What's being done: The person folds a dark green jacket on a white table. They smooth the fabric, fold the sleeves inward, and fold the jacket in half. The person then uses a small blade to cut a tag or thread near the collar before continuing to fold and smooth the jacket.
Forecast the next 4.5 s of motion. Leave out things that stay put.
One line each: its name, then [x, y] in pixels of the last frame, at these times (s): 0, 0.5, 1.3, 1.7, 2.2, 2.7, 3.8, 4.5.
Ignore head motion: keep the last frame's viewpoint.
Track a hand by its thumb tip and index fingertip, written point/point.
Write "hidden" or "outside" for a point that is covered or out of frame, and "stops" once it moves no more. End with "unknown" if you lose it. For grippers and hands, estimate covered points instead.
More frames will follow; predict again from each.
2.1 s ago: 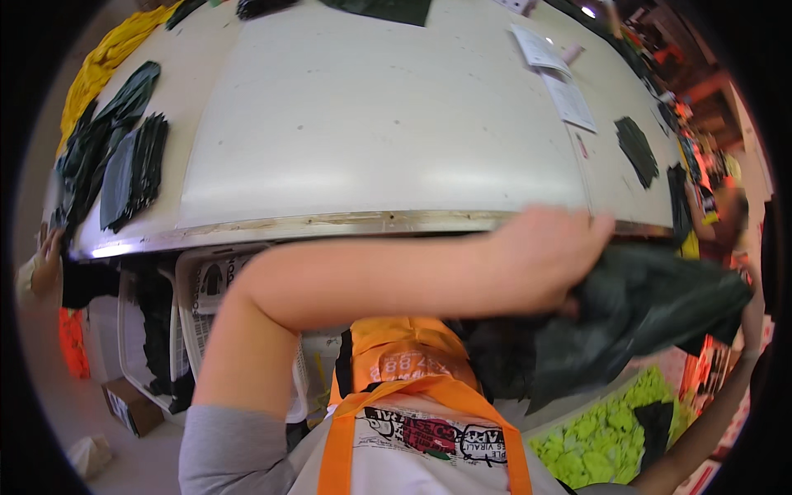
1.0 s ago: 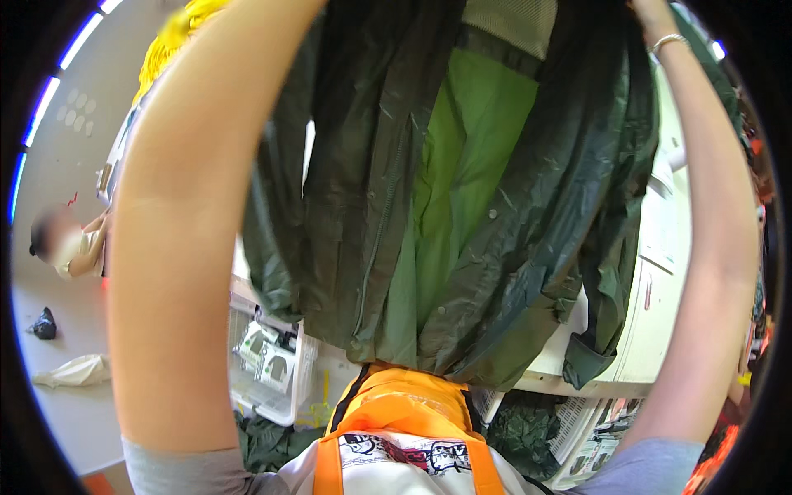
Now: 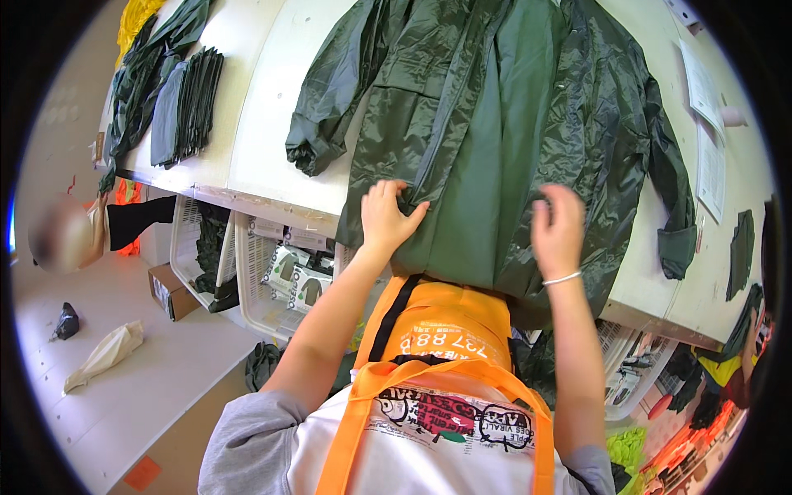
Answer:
dark green jacket: [495, 124] [494, 119] [521, 133] [527, 138] [538, 139] [537, 145] [534, 146] [514, 161]
left hand: [419, 200]/[403, 186] [444, 229]/[437, 239] [461, 215]/[461, 216] [478, 218]/[480, 219] [524, 227]/[524, 227] [525, 229]/[523, 230] [504, 234]/[505, 235] [469, 294]/[462, 298]
right hand: [537, 206]/[544, 193] [449, 199]/[453, 205] [509, 234]/[526, 227] [569, 246]/[570, 238] [545, 236]/[538, 245] [516, 251]/[528, 247] [517, 249]/[515, 248] [545, 141]/[543, 138]

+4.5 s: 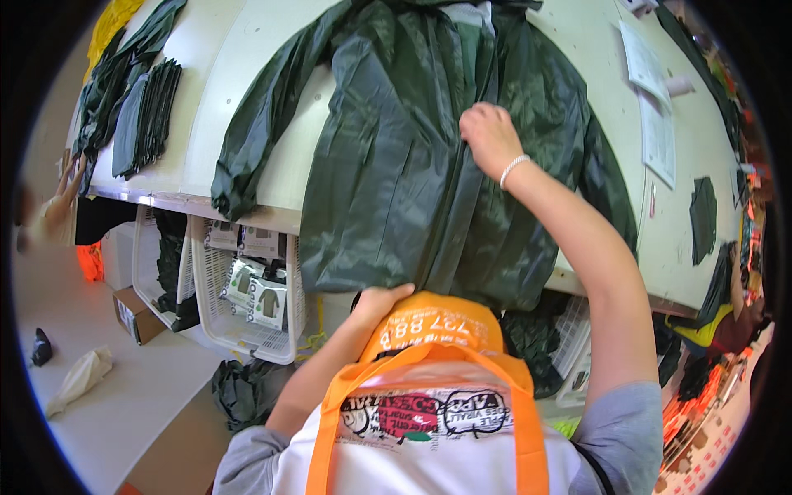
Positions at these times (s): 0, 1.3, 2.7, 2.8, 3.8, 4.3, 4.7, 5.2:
dark green jacket: [439, 155] [431, 132] [454, 106] [454, 105] [442, 96] [445, 95] [439, 93] [426, 93]
small pink thread snips: [652, 199] [652, 199] [649, 193] [649, 185] [512, 47] [608, 107] [615, 132] [622, 164]
left hand: [409, 289]/[404, 293] [405, 68]/[399, 49] [489, 67]/[480, 54] [489, 66]/[481, 55] [492, 64]/[493, 59] [484, 57]/[482, 54] [421, 12]/[407, 14] [428, 15]/[429, 22]
right hand: [467, 131]/[466, 129] [495, 51]/[498, 44] [648, 198]/[653, 201] [648, 191]/[652, 193] [508, 61]/[511, 57] [604, 112]/[610, 113] [609, 127]/[615, 133] [469, 24]/[479, 19]

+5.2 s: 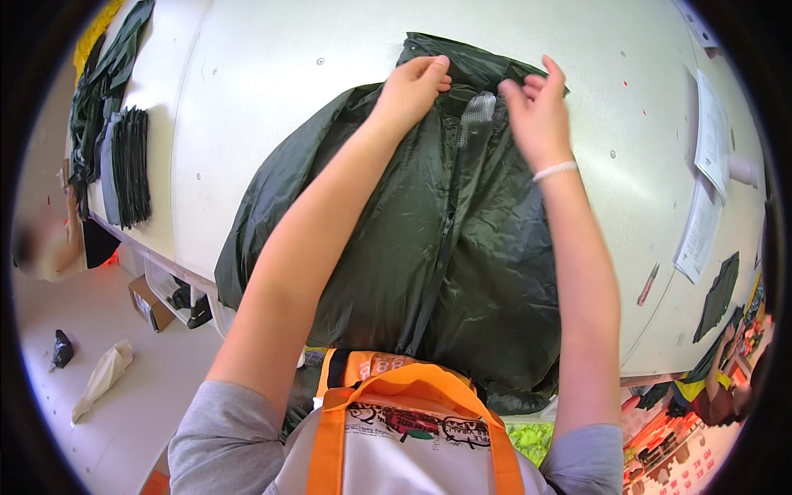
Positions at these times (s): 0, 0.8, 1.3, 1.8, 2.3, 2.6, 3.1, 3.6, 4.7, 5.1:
dark green jacket: [421, 241] [414, 242] [437, 220] [456, 216] [451, 221] [454, 211] [462, 206] [463, 205] [457, 212] [453, 211]
small pink thread snips: [647, 285] [647, 285] [647, 285] [647, 285] [655, 261] [598, 136] [567, 103] [551, 84] [547, 115] [570, 120]
left hand: [438, 61]/[441, 63] [422, 65]/[431, 59] [468, 109]/[456, 86] [512, 80]/[503, 78] [513, 79]/[495, 77] [511, 66]/[507, 74] [513, 69]/[513, 80] [511, 69]/[516, 81] [515, 62]/[509, 69] [514, 62]/[507, 68]
right hand: [501, 86]/[518, 75] [468, 190]/[464, 181] [530, 119]/[549, 108] [605, 147]/[607, 144] [648, 260]/[654, 259] [584, 145]/[588, 135] [541, 103]/[547, 93] [534, 92]/[539, 83] [523, 112]/[526, 117] [548, 117]/[550, 114]

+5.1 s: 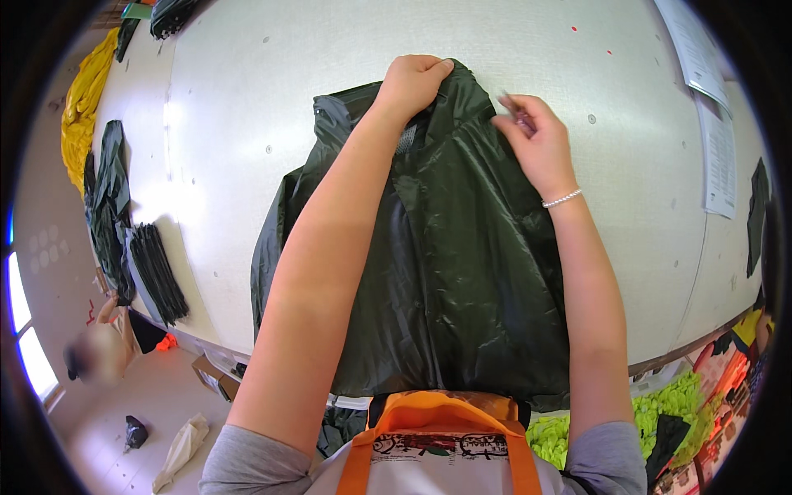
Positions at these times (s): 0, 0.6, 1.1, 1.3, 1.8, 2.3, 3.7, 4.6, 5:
dark green jacket: [433, 254] [438, 252] [440, 247] [438, 248] [435, 247] [436, 247] [416, 262] [409, 264] [396, 292]
small pink thread snips: [517, 114] [527, 117] [521, 131] [502, 126] [503, 127] [506, 129] [490, 128] [630, 158] [645, 185]
left hand: [450, 65]/[450, 73] [469, 94]/[467, 78] [464, 116]/[463, 111] [459, 112]/[459, 107] [457, 116]/[457, 109] [460, 125]/[462, 120] [420, 148]/[399, 124] [317, 176]/[324, 171] [388, 173]/[361, 187]
right hand: [506, 113]/[508, 107] [505, 119]/[519, 104] [507, 134]/[514, 119] [493, 135]/[498, 123] [494, 133]/[497, 123] [496, 137]/[500, 124] [467, 129]/[469, 124] [623, 158]/[634, 148] [402, 204]/[412, 162]

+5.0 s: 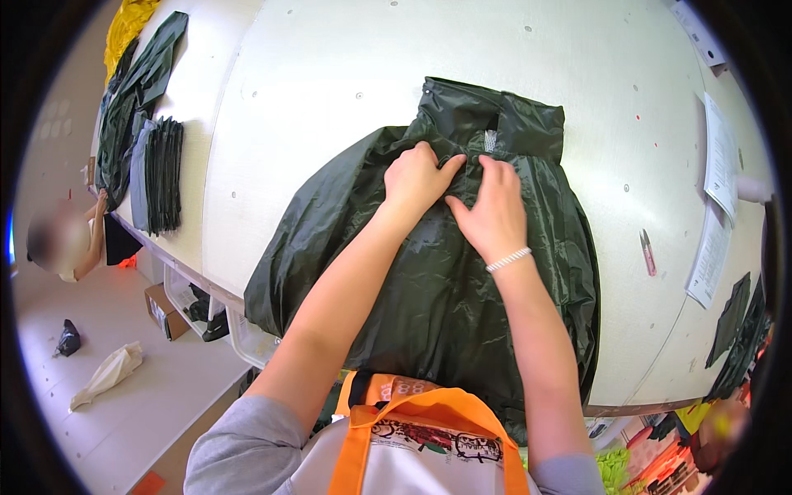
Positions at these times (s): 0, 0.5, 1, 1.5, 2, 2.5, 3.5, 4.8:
dark green jacket: [439, 266] [441, 265] [435, 275] [436, 293] [429, 304] [433, 292] [440, 270] [458, 237]
left hand: [459, 164]/[428, 166] [475, 163]/[459, 175] [474, 160]/[458, 171] [444, 268]/[424, 267] [443, 274]/[435, 284] [427, 259]/[432, 264] [325, 302]/[303, 273] [459, 245]/[435, 246]
right hand: [467, 193]/[490, 163] [489, 168]/[492, 164] [479, 168]/[477, 165] [452, 284]/[461, 275] [456, 283]/[461, 280] [436, 278]/[446, 276] [618, 322]/[638, 304] [468, 262]/[471, 259]

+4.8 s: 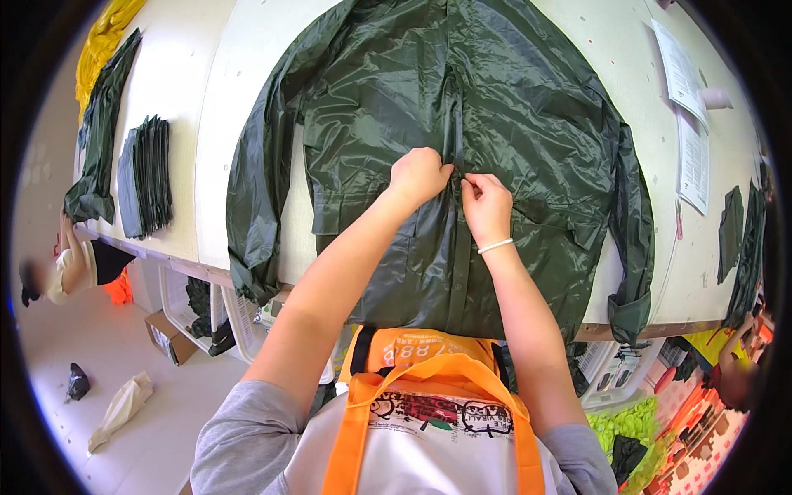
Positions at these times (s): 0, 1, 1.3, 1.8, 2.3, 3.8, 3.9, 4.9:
dark green jacket: [452, 155] [454, 170] [451, 187] [460, 194] [460, 194] [457, 222] [459, 221] [462, 186]
left hand: [454, 169]/[431, 177] [459, 167]/[448, 178] [439, 279]/[418, 286] [444, 268]/[439, 285] [411, 302]/[401, 283] [436, 318]/[423, 325] [437, 319]/[424, 326] [425, 312]/[417, 279]
right hand: [466, 182]/[468, 179] [456, 206]/[464, 193] [457, 295]/[462, 292] [441, 285]/[448, 282] [440, 264]/[448, 261] [435, 333]/[445, 329] [434, 333]/[445, 329] [674, 218]/[678, 207]

